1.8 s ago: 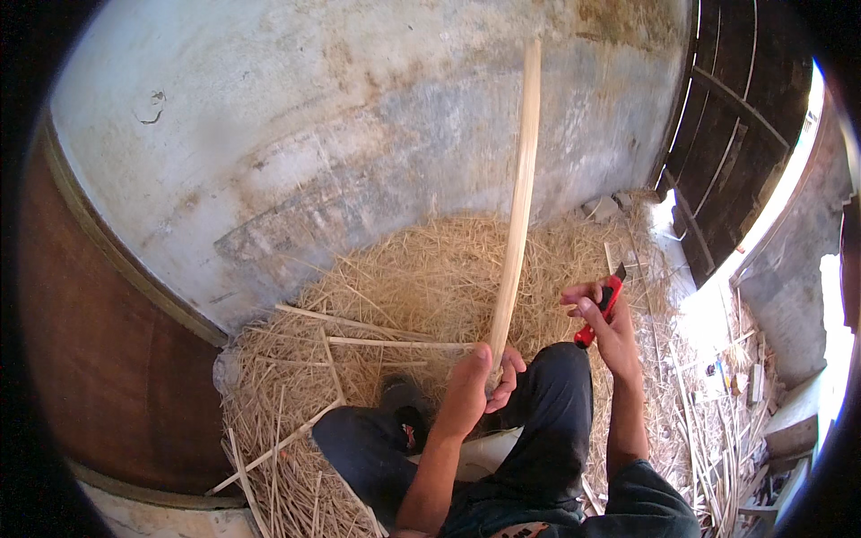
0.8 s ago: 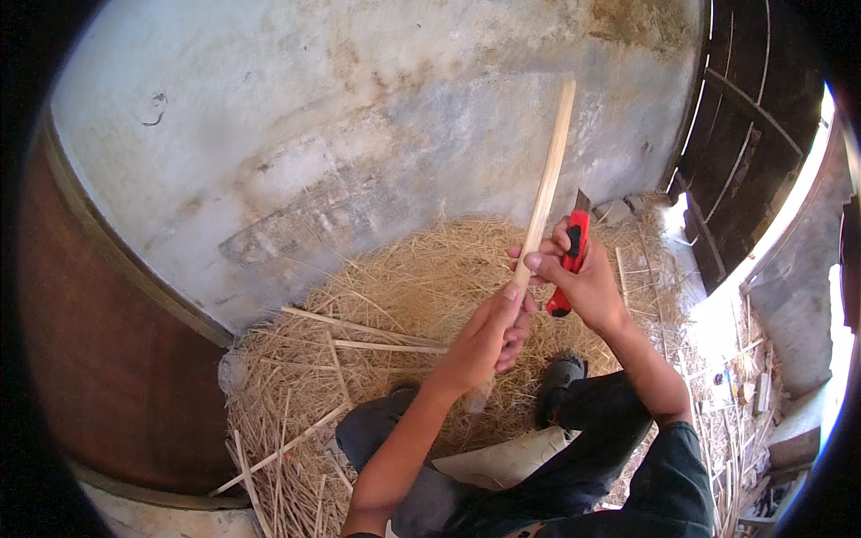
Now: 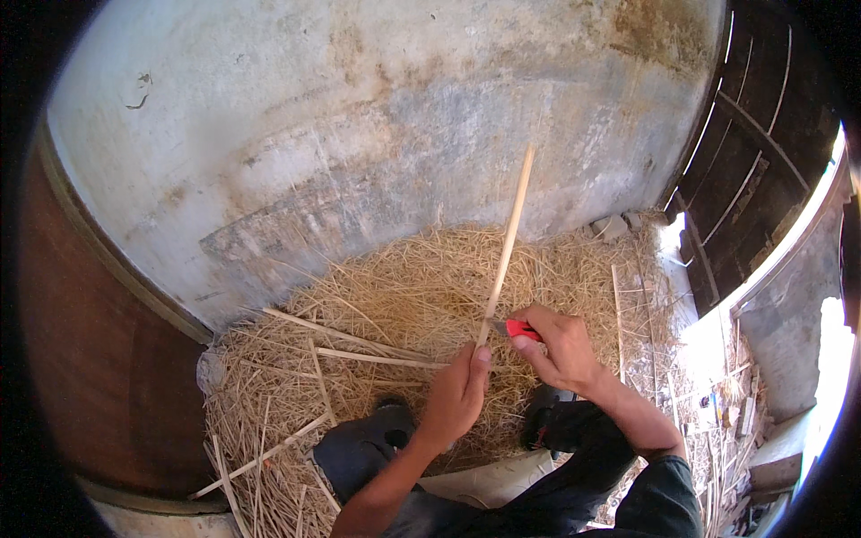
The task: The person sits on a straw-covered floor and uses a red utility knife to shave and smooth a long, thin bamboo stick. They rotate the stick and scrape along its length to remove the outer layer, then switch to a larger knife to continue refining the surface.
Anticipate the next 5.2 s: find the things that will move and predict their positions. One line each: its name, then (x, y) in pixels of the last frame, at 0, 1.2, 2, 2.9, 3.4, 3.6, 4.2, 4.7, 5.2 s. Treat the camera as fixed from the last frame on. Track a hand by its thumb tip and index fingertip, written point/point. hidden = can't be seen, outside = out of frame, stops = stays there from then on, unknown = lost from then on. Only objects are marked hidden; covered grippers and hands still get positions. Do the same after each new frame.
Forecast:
long pale bamboo strip: (498, 289) (493, 314) (509, 328) (500, 334) (507, 324) (495, 313) (495, 312) (501, 316) (506, 335)
red utility knife: (530, 332) (559, 300) (609, 255) (548, 294) (583, 307) (575, 283) (509, 354) (524, 334) (576, 278)
left hand: (482, 351)/(485, 366) (468, 375)/(467, 390) (482, 386)/(474, 399) (487, 385)/(467, 387) (479, 378)/(476, 393) (474, 367)/(483, 387) (484, 369)/(476, 368) (486, 375)/(477, 378) (485, 380)/(491, 394)
right hand: (514, 342)/(517, 325) (550, 300)/(553, 288) (599, 252)/(598, 251) (539, 302)/(541, 293) (577, 299)/(578, 292) (566, 287)/(566, 279) (499, 364)/(499, 348) (518, 334)/(518, 320) (567, 278)/(567, 271)

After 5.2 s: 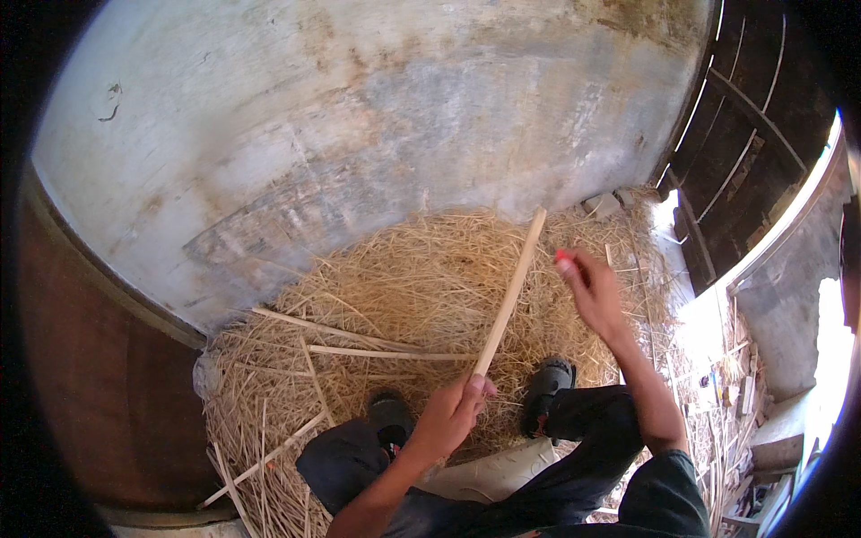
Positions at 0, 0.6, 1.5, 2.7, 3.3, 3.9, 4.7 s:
long pale bamboo strip: (499, 328) (482, 306) (507, 321) (507, 355) (482, 308) (492, 338) (483, 316)
red utility knife: (572, 265) (499, 352) (550, 291) (573, 254) (506, 347) (545, 284) (506, 350)
left hand: (479, 377)/(487, 390) (475, 367)/(473, 373) (487, 375)/(501, 393) (494, 388)/(492, 411) (476, 363)/(476, 392) (483, 377)/(481, 410) (476, 365)/(478, 378)
right hand: (562, 265)/(561, 258) (490, 361)/(489, 346) (520, 293)/(519, 293) (560, 257)/(562, 251) (493, 356)/(495, 339) (533, 284)/(536, 275) (495, 360)/(495, 345)

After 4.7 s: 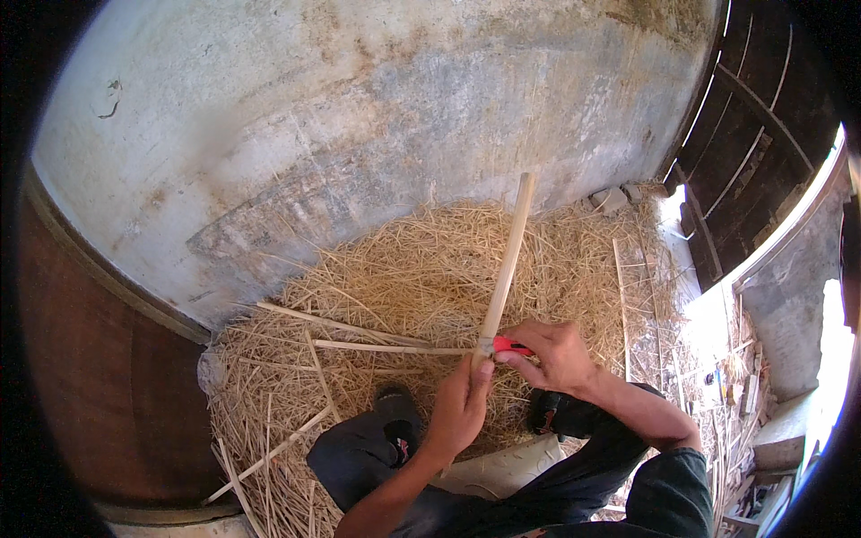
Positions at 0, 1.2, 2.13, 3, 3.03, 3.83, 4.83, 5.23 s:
long pale bamboo strip: (494, 312) (526, 351) (489, 316) (512, 351) (515, 350) (488, 313) (511, 340) (550, 300)
red utility knife: (517, 347) (616, 223) (507, 359) (580, 256) (585, 251) (508, 351) (569, 276) (619, 257)
left hand: (486, 362)/(487, 375) (501, 391)/(493, 410) (481, 365)/(489, 383) (498, 387)/(491, 406) (500, 387)/(492, 407) (481, 365)/(480, 373) (502, 381)/(489, 382) (488, 387)/(465, 384)
right hand: (505, 357)/(506, 341) (603, 221)/(607, 223) (496, 368)/(495, 351) (567, 255)/(570, 249) (574, 248)/(577, 242) (498, 359)/(496, 343) (552, 269)/(542, 272) (603, 233)/(590, 236)

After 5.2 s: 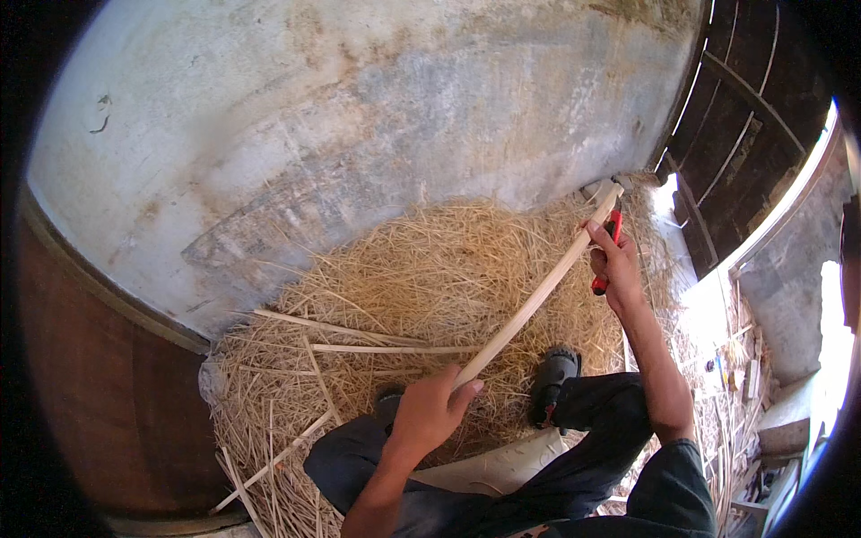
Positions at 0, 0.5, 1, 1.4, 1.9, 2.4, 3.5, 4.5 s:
long pale bamboo strip: (542, 293) (513, 242) (498, 231) (530, 264) (517, 246) (513, 236) (493, 204) (496, 218)
red utility knife: (609, 247) (533, 314) (502, 336) (565, 262) (524, 326) (527, 316) (495, 368) (500, 364)
left hand: (484, 383)/(462, 381) (486, 369)/(473, 368) (471, 357)/(468, 362) (483, 372)/(480, 384) (494, 371)/(486, 368) (510, 387)/(489, 390) (496, 378)/(494, 389) (501, 375)/(487, 395)
right hand: (592, 224)/(580, 228) (523, 320)/(523, 303) (492, 349)/(492, 331) (550, 264)/(553, 254) (501, 340)/(503, 315) (502, 326)/(504, 313) (499, 379)/(487, 355) (503, 373)/(494, 352)

